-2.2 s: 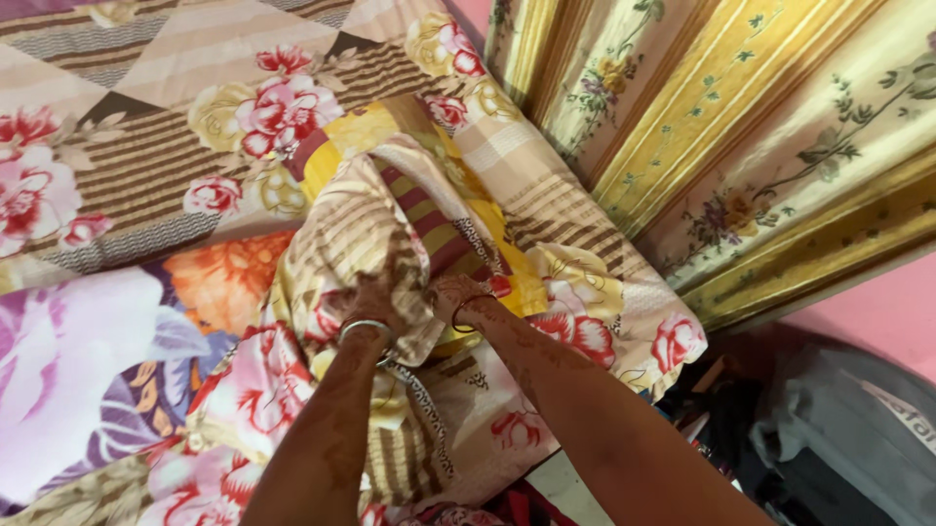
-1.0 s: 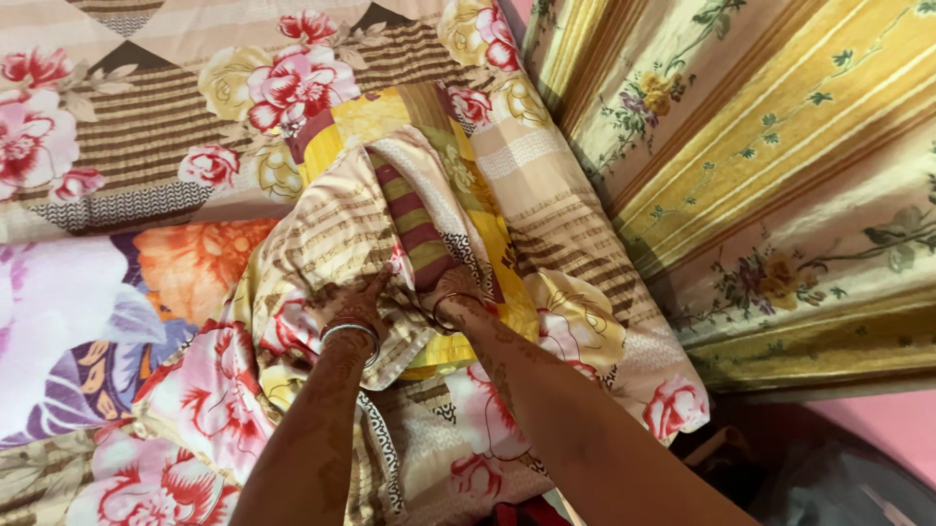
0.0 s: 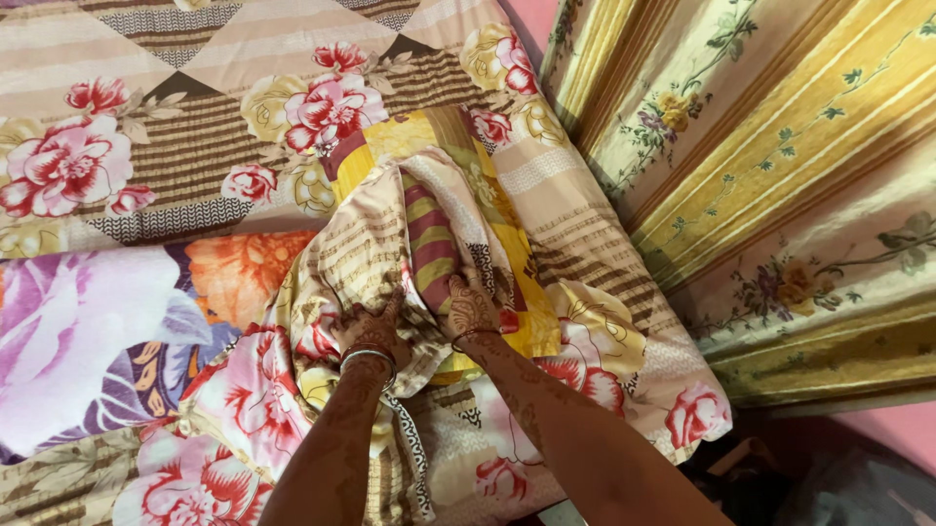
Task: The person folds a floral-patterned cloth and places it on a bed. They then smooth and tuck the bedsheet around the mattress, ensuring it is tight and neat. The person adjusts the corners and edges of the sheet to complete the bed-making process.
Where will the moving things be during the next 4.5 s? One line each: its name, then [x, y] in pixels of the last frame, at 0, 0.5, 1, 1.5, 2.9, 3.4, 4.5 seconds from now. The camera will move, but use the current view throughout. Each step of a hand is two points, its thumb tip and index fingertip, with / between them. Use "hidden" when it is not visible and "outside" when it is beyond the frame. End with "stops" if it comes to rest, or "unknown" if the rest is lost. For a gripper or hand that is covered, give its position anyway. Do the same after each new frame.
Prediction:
pillow in floral pillowcase: [366, 307] [364, 308] [360, 311] [361, 312] [352, 328] [320, 363] [349, 341]
left hand: [406, 347]/[399, 285] [407, 348]/[395, 288] [406, 351]/[389, 293] [402, 356]/[377, 285] [339, 261]/[290, 237] [316, 319]/[283, 315] [298, 403]/[293, 428]
right hand: [430, 307]/[456, 280] [419, 307]/[449, 285] [423, 291]/[447, 293] [425, 294]/[461, 271] [358, 381]/[345, 344] [331, 362]/[351, 293] [408, 313]/[456, 266]

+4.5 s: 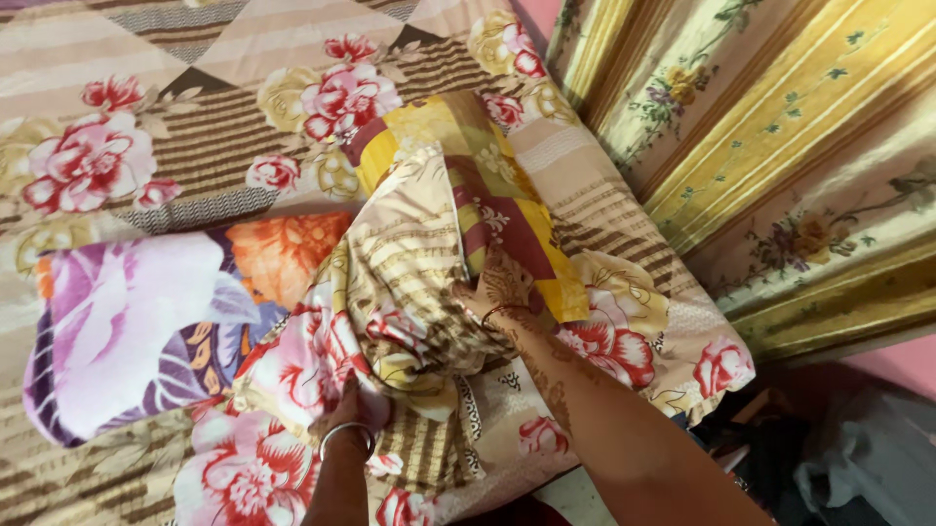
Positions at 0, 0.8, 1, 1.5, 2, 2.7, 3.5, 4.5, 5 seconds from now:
pillow in floral pillowcase: [392, 314] [358, 295] [255, 268] [243, 266] [226, 271] [250, 272] [273, 276] [262, 276] [260, 280]
left hand: [344, 376]/[338, 401] [280, 293]/[229, 315] [192, 255]/[139, 255] [297, 284]/[287, 261] [350, 327]/[325, 261] [382, 297]/[385, 255] [444, 311]/[434, 271] [353, 343]/[333, 290] [326, 336]/[297, 279]
right hand: [451, 284]/[494, 239] [427, 226]/[465, 204] [403, 199]/[439, 182] [386, 243]/[412, 213] [402, 314]/[434, 302] [406, 286]/[421, 277] [464, 264]/[473, 259] [411, 311]/[446, 286] [409, 306]/[443, 280]

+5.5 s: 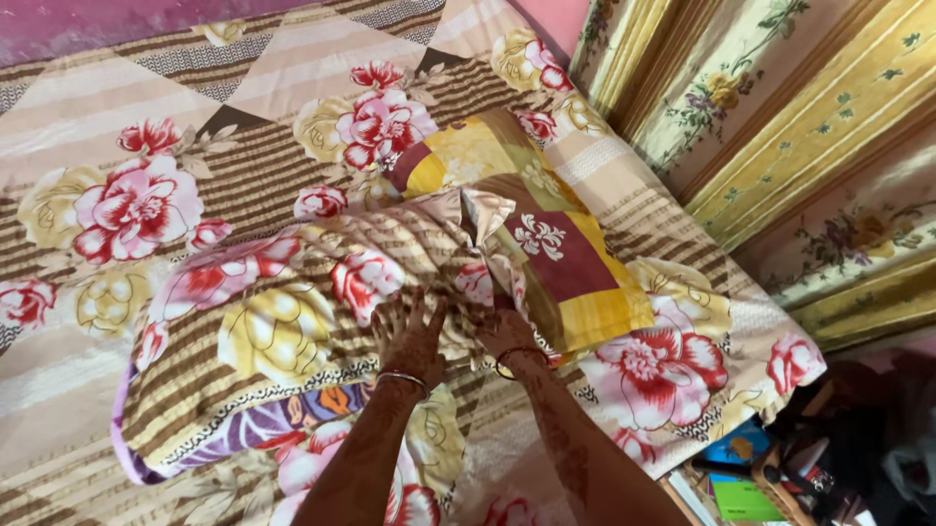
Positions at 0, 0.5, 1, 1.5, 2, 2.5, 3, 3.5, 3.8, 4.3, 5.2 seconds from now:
pillow in floral pillowcase: [329, 310] [333, 297] [329, 298] [331, 300] [335, 296] [334, 299] [337, 305] [336, 301] [332, 299] [326, 294] [331, 280]
left hand: [440, 356]/[442, 297] [449, 354]/[444, 298] [443, 355]/[443, 299] [441, 356]/[441, 302] [436, 356]/[431, 297] [454, 345]/[425, 304] [445, 349]/[425, 303] [401, 346]/[381, 309] [351, 350]/[294, 351] [273, 342]/[281, 348] [208, 313]/[229, 292]
right hand: [475, 333]/[491, 317] [473, 329]/[486, 315] [474, 334]/[506, 304] [477, 310]/[506, 293] [515, 247]/[521, 244] [481, 307]/[521, 292] [486, 313]/[518, 298] [458, 338]/[463, 348] [483, 317]/[474, 342] [464, 254]/[458, 279] [465, 272]/[459, 290]

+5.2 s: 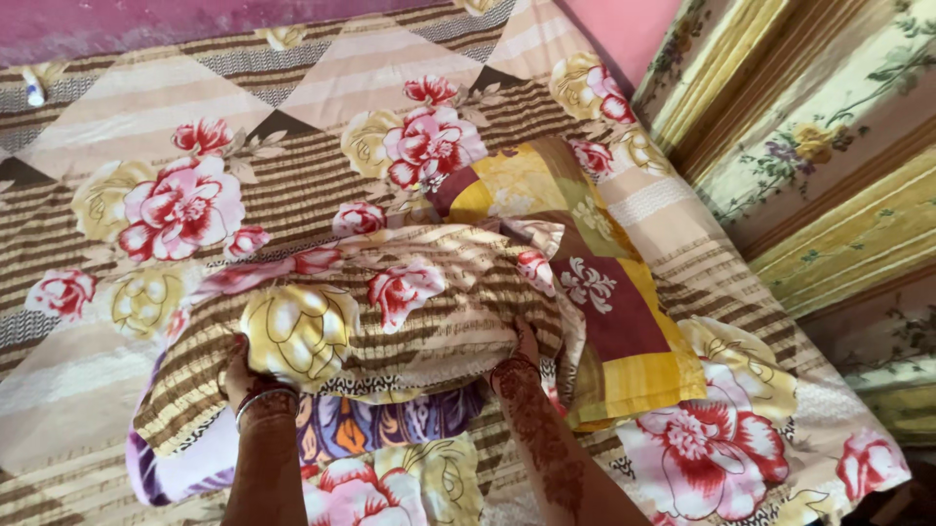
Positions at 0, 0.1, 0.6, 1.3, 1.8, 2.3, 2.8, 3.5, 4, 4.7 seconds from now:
pillow in floral pillowcase: [363, 314] [363, 307] [510, 214] [531, 267] stops
folded purple floral blanket: [322, 431] [322, 431] [322, 431] [322, 431] [322, 431] [303, 428] [280, 409] [291, 377] [284, 385] [150, 459]
left hand: [238, 336]/[260, 313] [243, 316]/[264, 291] [388, 225]/[398, 213] [447, 310]/[401, 325] [449, 335]/[388, 347] [395, 401]/[331, 411] [354, 418]/[295, 443] [294, 415]/[288, 432] [209, 433]/[225, 425] outside
right hand: [503, 311]/[494, 327] [516, 286]/[508, 300] [689, 236]/[667, 241] [654, 324]/[638, 336] [610, 339]/[600, 353] [509, 379]/[506, 377] [449, 380]/[448, 389] [440, 369]/[462, 366] [435, 381]/[453, 388] [331, 427]/[365, 400]

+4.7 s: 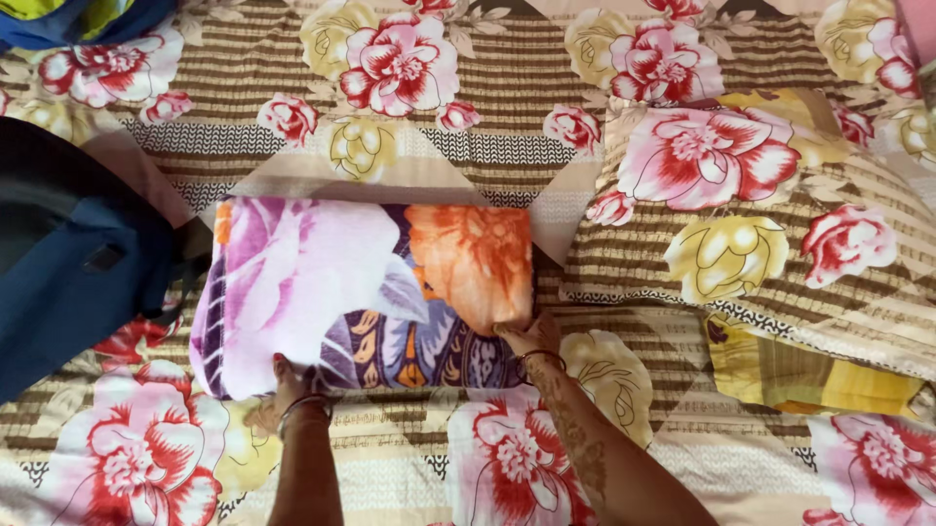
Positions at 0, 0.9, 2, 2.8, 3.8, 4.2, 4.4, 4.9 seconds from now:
pillow in floral pillowcase: [768, 231] [768, 231] [768, 231] [768, 231] [763, 253] stops
folded purple floral blanket: [366, 297] [351, 309] [407, 282] stops
left hand: [274, 356]/[254, 404] [419, 336]/[382, 299] [761, 438]/[723, 359] [701, 371]/[662, 297] [799, 345]/[763, 273] [791, 336]/[748, 270] stops
right hand: [498, 327]/[528, 315] [466, 384]/[470, 335] [758, 428]/[815, 417] [713, 365]/[771, 349] [781, 343]/[809, 340] [839, 341]/[811, 354] [845, 336]/[815, 345] [858, 332]/[838, 340]

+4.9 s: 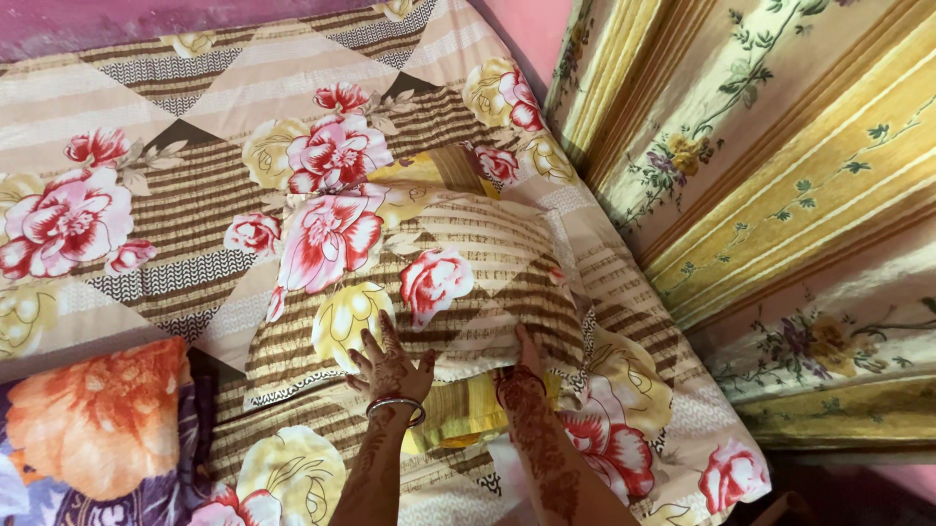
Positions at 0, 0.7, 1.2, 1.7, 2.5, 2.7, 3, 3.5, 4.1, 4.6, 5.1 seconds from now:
pillow in floral pillowcase: [417, 289] [409, 291] [388, 293] [396, 290] [401, 294] [394, 292] [359, 307] [267, 340] [299, 353] [277, 365] [106, 415]
left hand: [435, 356]/[383, 314] [446, 350]/[397, 315] [498, 320]/[457, 259] [486, 307]/[467, 247] [440, 338]/[417, 308] [422, 385]/[409, 354] [380, 427]/[365, 386] [262, 398]/[264, 379] [283, 407]/[272, 416] [249, 407]/[256, 407] outside
right hand: [518, 327]/[512, 338] [506, 310]/[506, 331] [444, 317]/[462, 298] [432, 343]/[444, 307] [504, 311]/[493, 320] [476, 299]/[480, 290] [394, 320]/[430, 291] [234, 436]/[232, 389] [324, 439]/[331, 420] [323, 425]/[327, 432] [234, 416]/[237, 426]

